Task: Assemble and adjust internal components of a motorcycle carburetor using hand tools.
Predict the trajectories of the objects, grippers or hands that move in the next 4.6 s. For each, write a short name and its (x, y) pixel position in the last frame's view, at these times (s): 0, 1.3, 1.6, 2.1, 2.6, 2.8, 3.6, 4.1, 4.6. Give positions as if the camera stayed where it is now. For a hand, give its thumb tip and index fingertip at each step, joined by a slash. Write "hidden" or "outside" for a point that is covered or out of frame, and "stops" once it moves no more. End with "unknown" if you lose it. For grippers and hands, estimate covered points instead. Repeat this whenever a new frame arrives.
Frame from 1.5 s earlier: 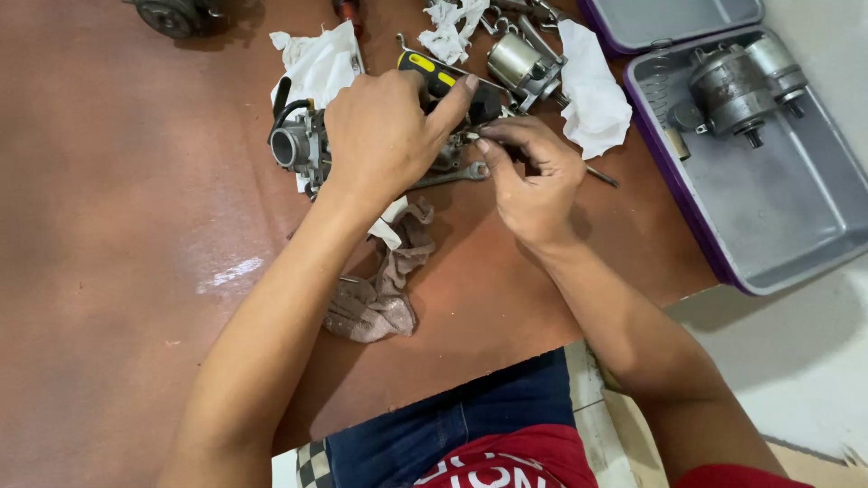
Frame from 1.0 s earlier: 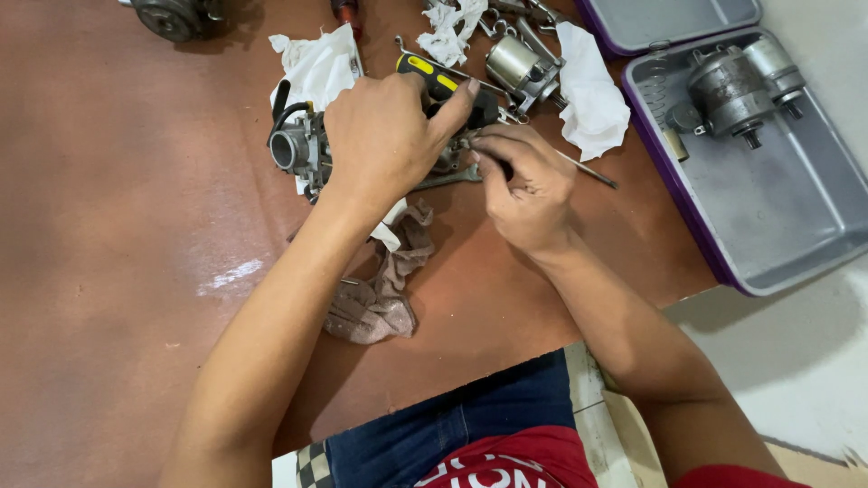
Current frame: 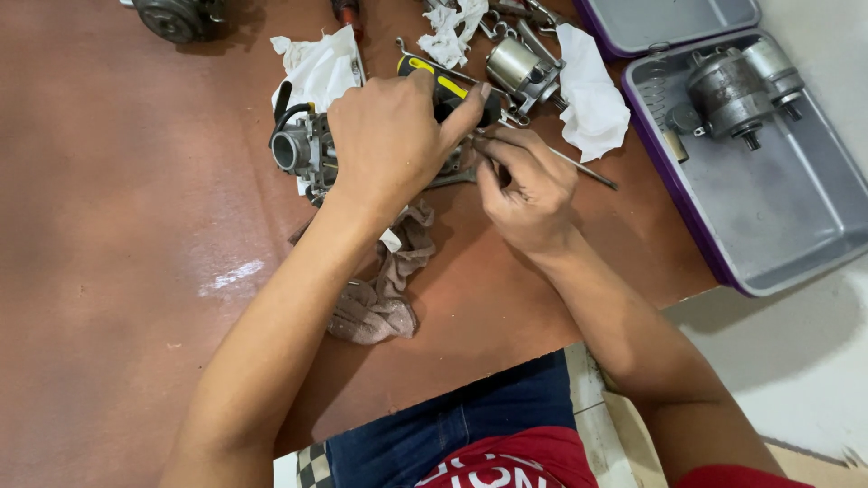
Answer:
grey metal carburetor body: (309, 150) (309, 150) (309, 150) (309, 150) (309, 150) (309, 150) (325, 145) (326, 140) (284, 113)
black carburetor float: (480, 114) (488, 110) (497, 111) (526, 113) (478, 88) (473, 93) (421, 111) (400, 94) (361, 68)
small float needle valve: hidden (471, 144) (482, 145) (499, 140) hidden hidden hidden hidden hidden
left hand: (474, 86)/(417, 108) (477, 86)/(419, 109) (491, 88)/(431, 116) (497, 79)/(455, 107) outside/(289, 26) outside/(294, 37) (328, 84)/(326, 109) (348, 97)/(342, 96) (255, 56)/(275, 64)
right hand: (483, 151)/(484, 145) (521, 136)/(520, 118) (532, 109)/(502, 88) (555, 118)/(530, 85) (509, 112)/(502, 74) (495, 117)/(493, 71) (436, 142)/(432, 79) (414, 129)/(406, 62) (368, 100)/(361, 26)

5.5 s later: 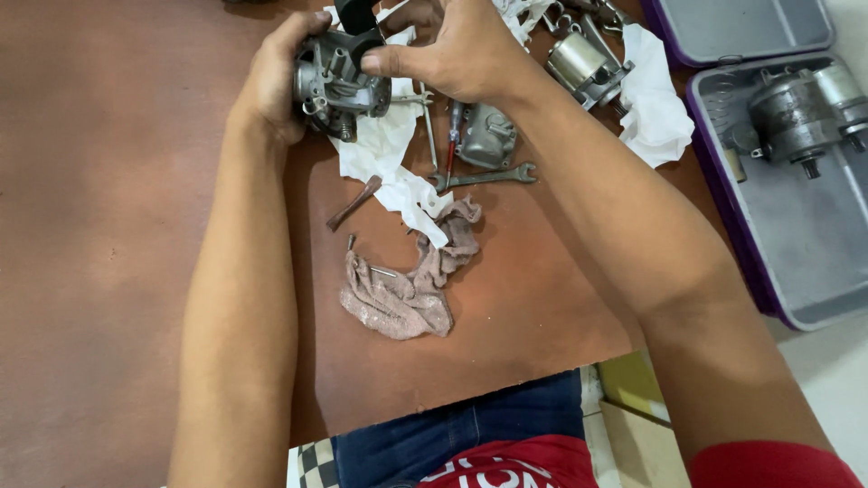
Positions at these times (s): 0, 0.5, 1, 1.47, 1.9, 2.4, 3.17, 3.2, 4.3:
black carburetor float: (361, 33) (357, 56) (352, 74) (344, 75) (339, 74) (337, 75) (339, 80) stops
left hand: (311, 16)/(342, 35) (316, 19)/(345, 36) (313, 12)/(343, 35) (298, 6)/(318, 52) (296, 4)/(334, 49) (295, 6)/(336, 51) (316, 18)/(335, 42) (319, 20)/(335, 40) (325, 28)/(334, 41)
right hand: (374, 71)/(372, 12) (370, 98)/(351, 9) (386, 98)/(357, 3) (418, 77)/(377, 46) (404, 83)/(378, 51) (389, 68)/(374, 56) (399, 78)/(378, 62) (399, 78)/(378, 61) (451, 162)/(446, 155)

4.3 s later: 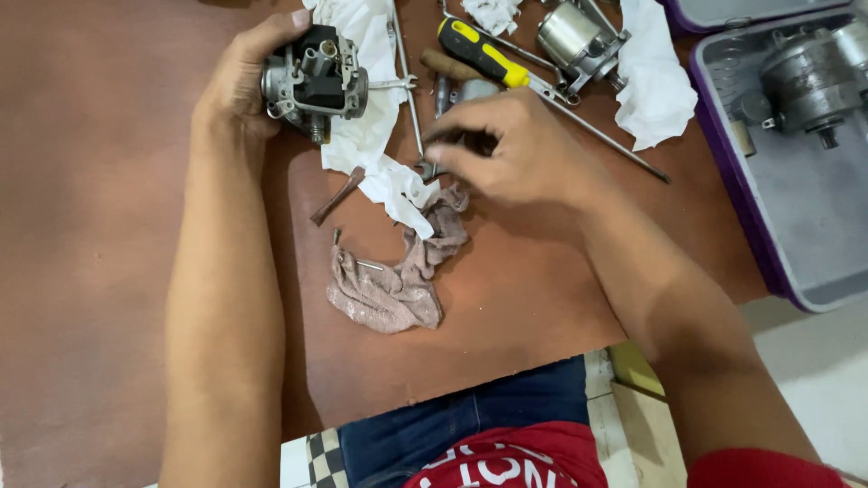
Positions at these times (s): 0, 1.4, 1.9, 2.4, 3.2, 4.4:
black carburetor float: (320, 76) (325, 74) (326, 79) (327, 90) (321, 94) (320, 96)
thin metal float pin: (370, 266) hidden (383, 132) (387, 44) hidden (372, 54)
left hand: (299, 19)/(314, 32) (307, 19)/(319, 38) (304, 23)/(315, 40) (312, 39)/(321, 48) (308, 41)/(317, 53) (311, 53)/(318, 55)
right hand: (435, 156)/(429, 149) (395, 264)/(371, 254) (386, 146)/(380, 123) (392, 40)/(390, 23) (393, 88)/(360, 76) (380, 52)/(369, 37)

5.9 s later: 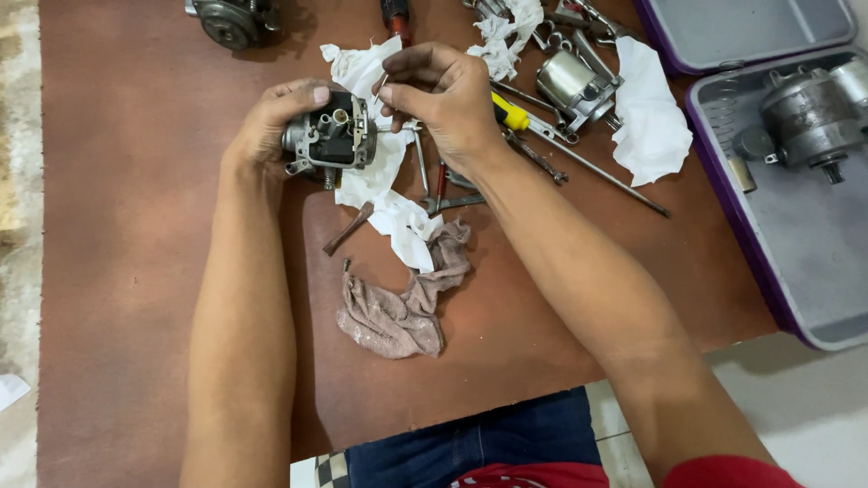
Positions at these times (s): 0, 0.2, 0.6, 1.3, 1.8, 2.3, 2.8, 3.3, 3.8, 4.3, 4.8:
thin metal float pin: (381, 85) (375, 90) (366, 98) (363, 103) (362, 106) (362, 108) (362, 111) (361, 113) (361, 107) (363, 99) (365, 90)
left hand: (326, 96)/(334, 97) (325, 99)/(335, 94) (323, 107)/(338, 92) (320, 113)/(338, 93) (320, 115)/(340, 94) (320, 112)/(338, 95) (319, 115)/(337, 95) (322, 117)/(339, 94) (323, 112)/(338, 91) (330, 113)/(343, 93) (340, 104)/(348, 93)
right hand: (384, 97)/(386, 67) (381, 94)/(380, 74) (372, 104)/(372, 83) (365, 111)/(362, 94) (366, 113)/(359, 94) (363, 126)/(360, 95) (372, 111)/(362, 98) (367, 116)/(363, 102) (368, 106)/(363, 97) (363, 97)/(372, 108) (374, 97)/(375, 104)

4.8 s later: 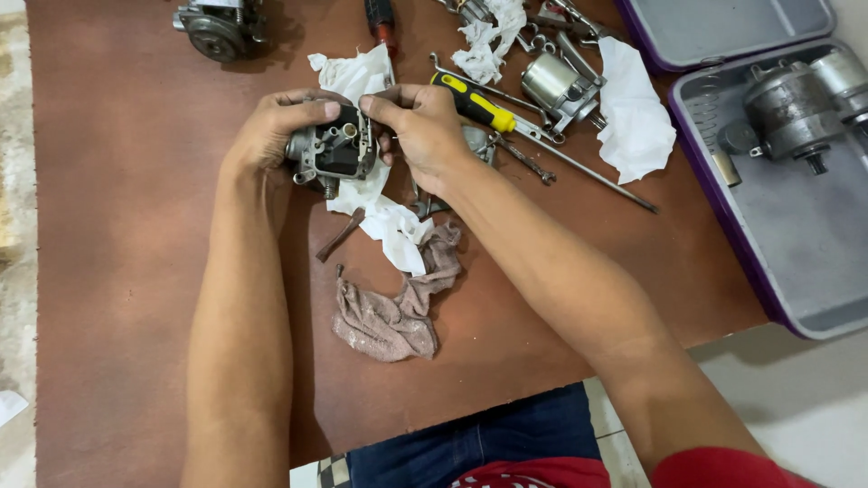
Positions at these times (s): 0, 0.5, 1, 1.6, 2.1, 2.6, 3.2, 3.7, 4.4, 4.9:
thin metal float pin: (355, 98) (357, 90) (352, 93) (351, 92) (345, 90) (346, 98) (357, 116) (360, 119) (360, 118) (356, 112)
left hand: (332, 113)/(340, 102) (320, 103)/(334, 90) (318, 110)/(323, 73) (301, 81)/(321, 93) (334, 124)/(299, 62) (353, 174)/(330, 102) (363, 181)/(325, 89) (359, 185)/(333, 113) stops
right hand: (364, 105)/(366, 112) (359, 101)/(353, 95) (356, 116)/(347, 90) (356, 115)/(347, 87) (349, 113)/(340, 86) (351, 125)/(342, 96) (350, 97)/(346, 99) (353, 97)/(348, 105) (355, 99)/(351, 103) (360, 102)/(349, 97)

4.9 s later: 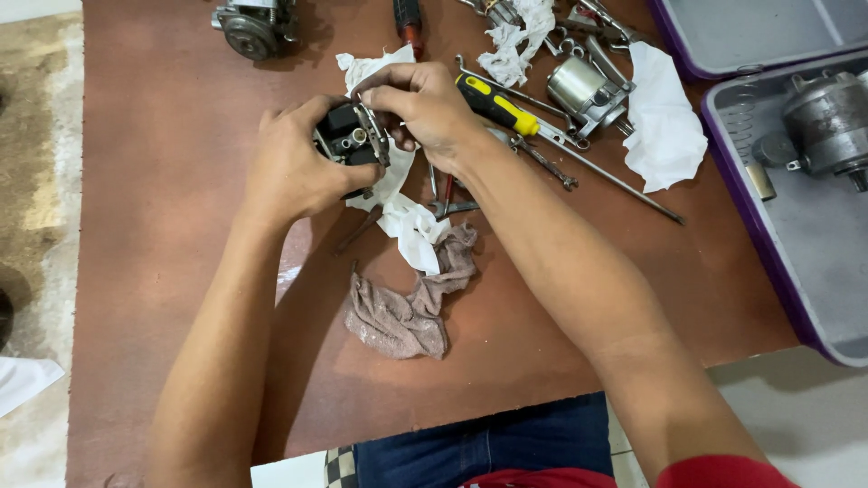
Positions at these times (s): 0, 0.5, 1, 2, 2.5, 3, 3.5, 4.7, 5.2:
grey metal carburetor body: (351, 141) (333, 149) (332, 137) (342, 138) (340, 135) (340, 136) (341, 135) (343, 147) (338, 141)
black carburetor float: (351, 138) (327, 142) (325, 135) (336, 138) (333, 136) (335, 138) (337, 136) (341, 149) (337, 141)
left hand: (366, 176)/(341, 112) (344, 185)/(341, 105) (341, 177)/(332, 95) (360, 177)/(335, 105) (366, 177)/(328, 106) (348, 174)/(330, 106) (354, 170)/(324, 116) (349, 185)/(332, 122) (346, 179)/(337, 107)
right hand: (368, 99)/(357, 95) (354, 109)/(343, 99) (359, 99)/(354, 94) (355, 87)/(353, 92) (357, 97)/(356, 98) (357, 95)/(356, 99) (356, 96)/(354, 99) (359, 111)/(374, 115) (361, 98)/(363, 105)

